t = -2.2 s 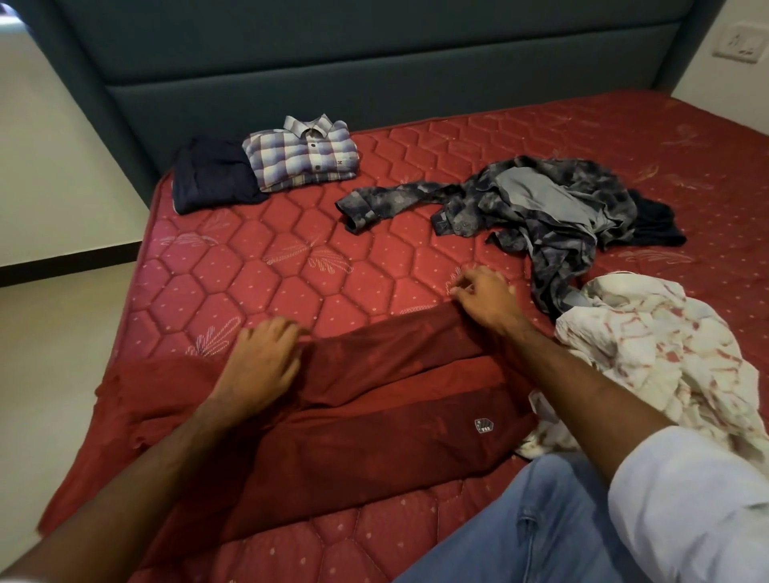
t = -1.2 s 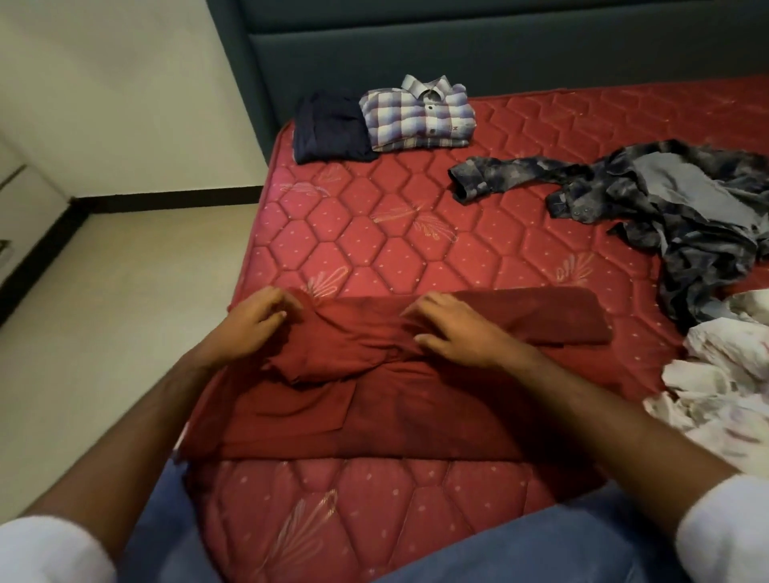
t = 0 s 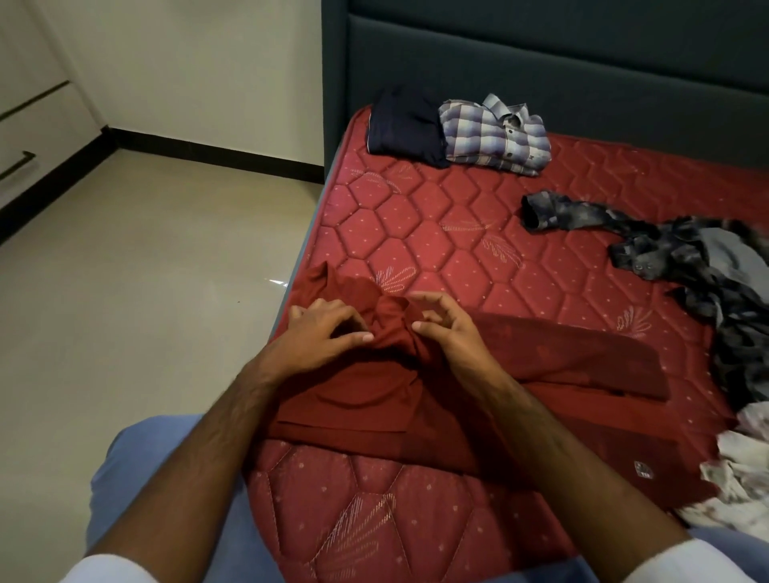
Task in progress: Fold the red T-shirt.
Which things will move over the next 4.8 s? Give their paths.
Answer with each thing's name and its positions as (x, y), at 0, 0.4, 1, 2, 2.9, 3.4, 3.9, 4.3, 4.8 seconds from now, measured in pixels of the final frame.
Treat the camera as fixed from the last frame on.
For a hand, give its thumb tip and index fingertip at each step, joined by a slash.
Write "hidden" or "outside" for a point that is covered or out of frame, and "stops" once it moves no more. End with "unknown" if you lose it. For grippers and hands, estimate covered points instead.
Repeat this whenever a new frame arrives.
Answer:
red T-shirt: (451, 391) (453, 384) (451, 384) (448, 382) (447, 388) (451, 393) (450, 396) (470, 380) (445, 389)
left hand: (370, 334)/(362, 331) (366, 324)/(364, 300) (338, 338)/(339, 314) (333, 349)/(329, 326) (343, 330)/(340, 313) (321, 347)/(327, 327) (362, 316)/(356, 297) (337, 315)/(360, 300) (389, 358)/(382, 327)
right hand: (413, 327)/(411, 300) (426, 326)/(432, 293) (434, 334)/(438, 303) (373, 291)/(384, 294) (405, 285)/(413, 268) (444, 358)/(453, 336) (432, 340)/(430, 323) (394, 363)/(395, 323) (464, 352)/(472, 317)

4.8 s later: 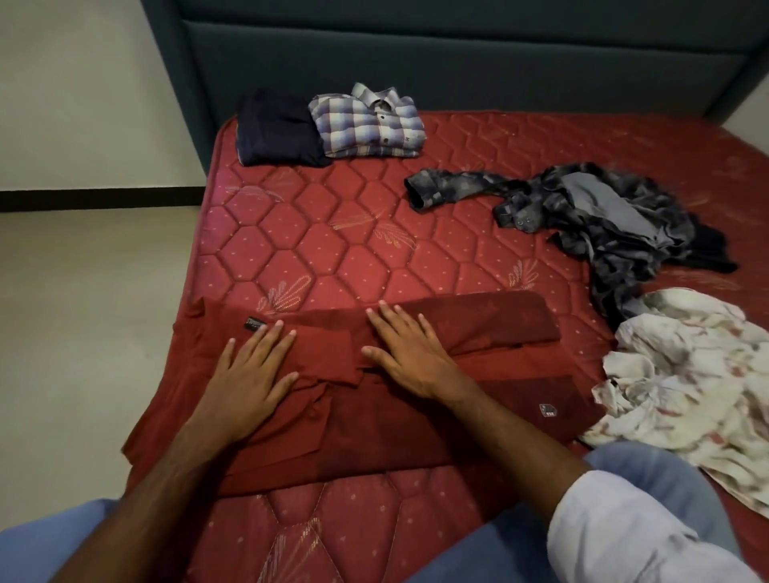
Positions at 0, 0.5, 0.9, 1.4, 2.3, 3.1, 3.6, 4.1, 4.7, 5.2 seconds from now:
red T-shirt: (361, 391) (349, 385) (372, 387) (371, 384) (375, 384) (369, 385) (346, 395) (307, 396) (335, 415) (344, 392)
left hand: (295, 376)/(287, 345) (441, 365)/(439, 332) (478, 373)/(474, 333) (486, 370)/(467, 330) (558, 355)/(531, 323) (548, 346)/(540, 314) unknown
right hand: (368, 350)/(372, 311) (537, 324)/(553, 339) (535, 335)/(560, 340) (553, 312)/(563, 332) (540, 322)/(545, 338) (550, 316)/(543, 316) (438, 314)/(445, 301) (352, 342)/(370, 319) (394, 447)/(382, 406) (441, 351)/(458, 343)

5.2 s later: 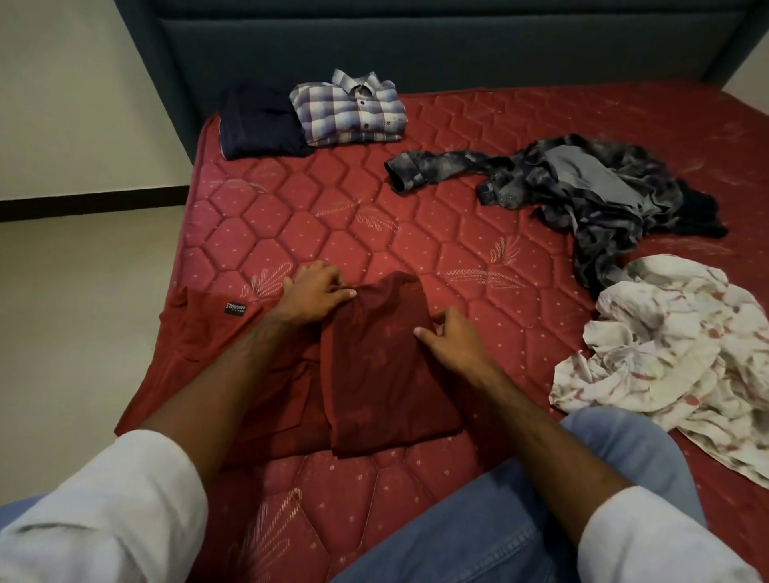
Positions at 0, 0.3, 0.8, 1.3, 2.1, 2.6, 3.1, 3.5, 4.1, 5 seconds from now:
red T-shirt: (324, 373) (319, 374) (345, 365) (385, 351) (355, 355) (352, 361) (354, 357) (399, 265) (371, 367) (361, 340)
left hand: (354, 291)/(339, 293) (311, 282)/(304, 275) (420, 309)/(403, 287) (441, 293)/(437, 283) (282, 382)/(283, 354) (314, 353)/(320, 296) (329, 351)/(311, 289) (276, 238)/(348, 252) (314, 348)/(308, 353) (307, 315)/(308, 308)
right hand: (417, 328)/(435, 321) (411, 319)/(432, 322) (440, 291)/(432, 287) (449, 267)/(445, 264) (380, 307)/(381, 296) (370, 332)/(385, 332) (371, 333)/(379, 314) (354, 257)/(324, 201) (432, 363)/(451, 360) (403, 334)/(400, 309)

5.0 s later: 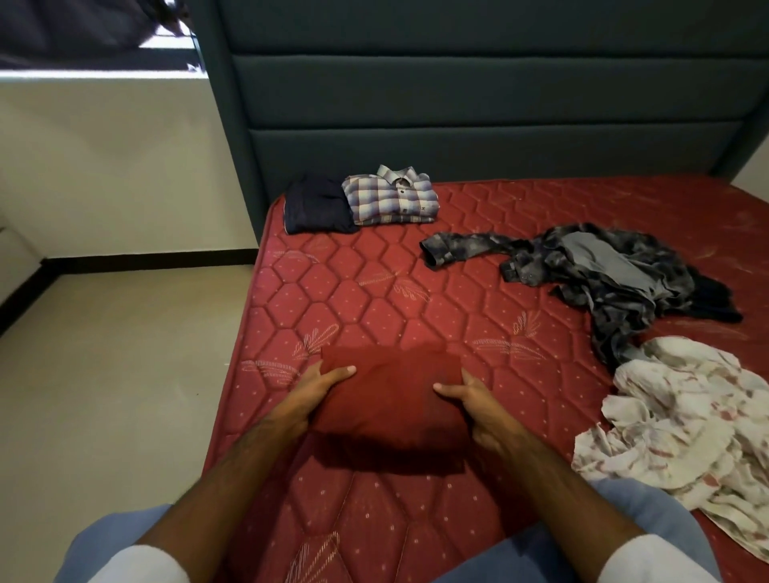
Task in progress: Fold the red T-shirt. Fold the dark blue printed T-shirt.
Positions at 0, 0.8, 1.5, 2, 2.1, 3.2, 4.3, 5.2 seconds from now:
red T-shirt: (390, 397) (324, 252) (316, 252) stops
dark blue printed T-shirt: (713, 298) (713, 298) (713, 298) (713, 298) (713, 298) outside outside (518, 149)
black and grey checked shirt: (607, 270) (607, 270) (607, 270) (607, 270) (607, 270) (655, 278) outside outside
left hand: (352, 370)/(352, 363) (285, 275)/(273, 265) (427, 341)/(421, 329) (600, 362)/(574, 347) (617, 352)/(588, 329) (681, 327)/(681, 318) unknown
right hand: (433, 392)/(431, 370) (360, 265)/(372, 257) (504, 352)/(495, 338) (662, 402)/(676, 377) (652, 397)/(668, 371) outside unknown

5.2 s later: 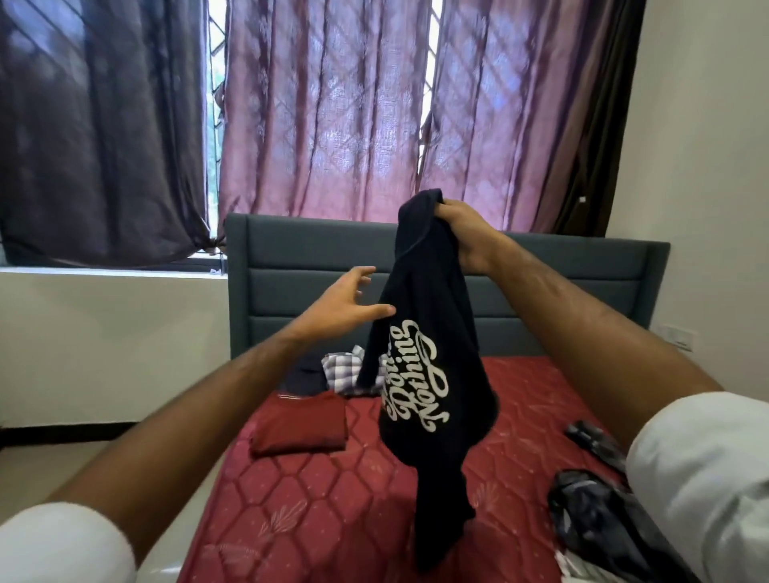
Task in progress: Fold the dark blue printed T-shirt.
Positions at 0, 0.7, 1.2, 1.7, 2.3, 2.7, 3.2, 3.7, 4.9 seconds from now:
dark blue printed T-shirt: (435, 367) (410, 385) (391, 389) (386, 341) (383, 399) outside (386, 576) (381, 548) (376, 539)
left hand: (393, 311)/(380, 278) (318, 278)/(324, 273) (238, 279)/(237, 274) (274, 237)/(294, 221) (261, 366)/(272, 371) outside outside (284, 533)/(295, 509) (389, 581)/(379, 554)
right hand: (422, 210)/(413, 216) (462, 258)/(491, 263) (475, 340)/(476, 332) (484, 266)/(480, 262) (525, 419)/(515, 411) outside outside (506, 551)/(519, 529) (536, 549)/(545, 551)

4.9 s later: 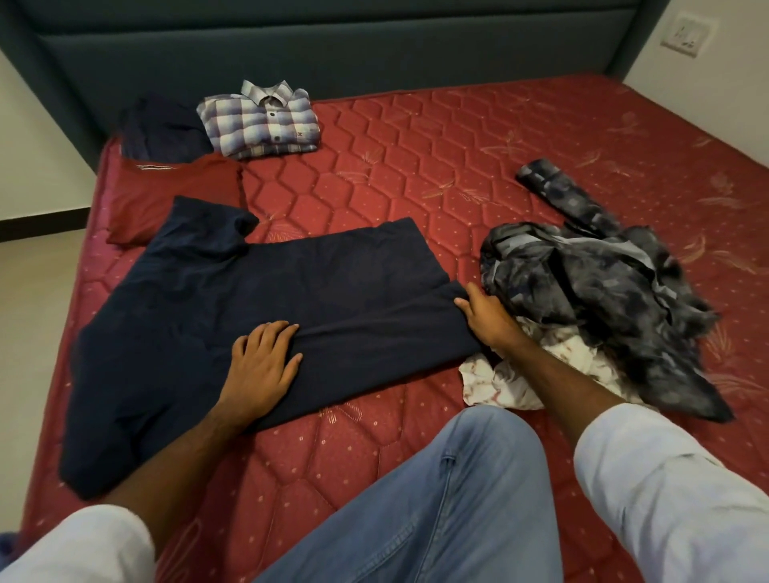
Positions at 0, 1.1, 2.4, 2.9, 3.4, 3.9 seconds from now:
dark blue printed T-shirt: (282, 319) (266, 332) (233, 341) (258, 323) (248, 324) (242, 336)
left hand: (297, 355)/(289, 331) (37, 434)/(37, 444) (87, 409)/(58, 355) (83, 430)/(83, 393) (65, 385)/(56, 387) (88, 402)/(73, 405)
right hand: (459, 303)/(468, 302) (151, 375)/(181, 334) (114, 330)/(114, 329) (210, 405)/(162, 427) (197, 365)/(163, 395) (54, 340)/(60, 330)

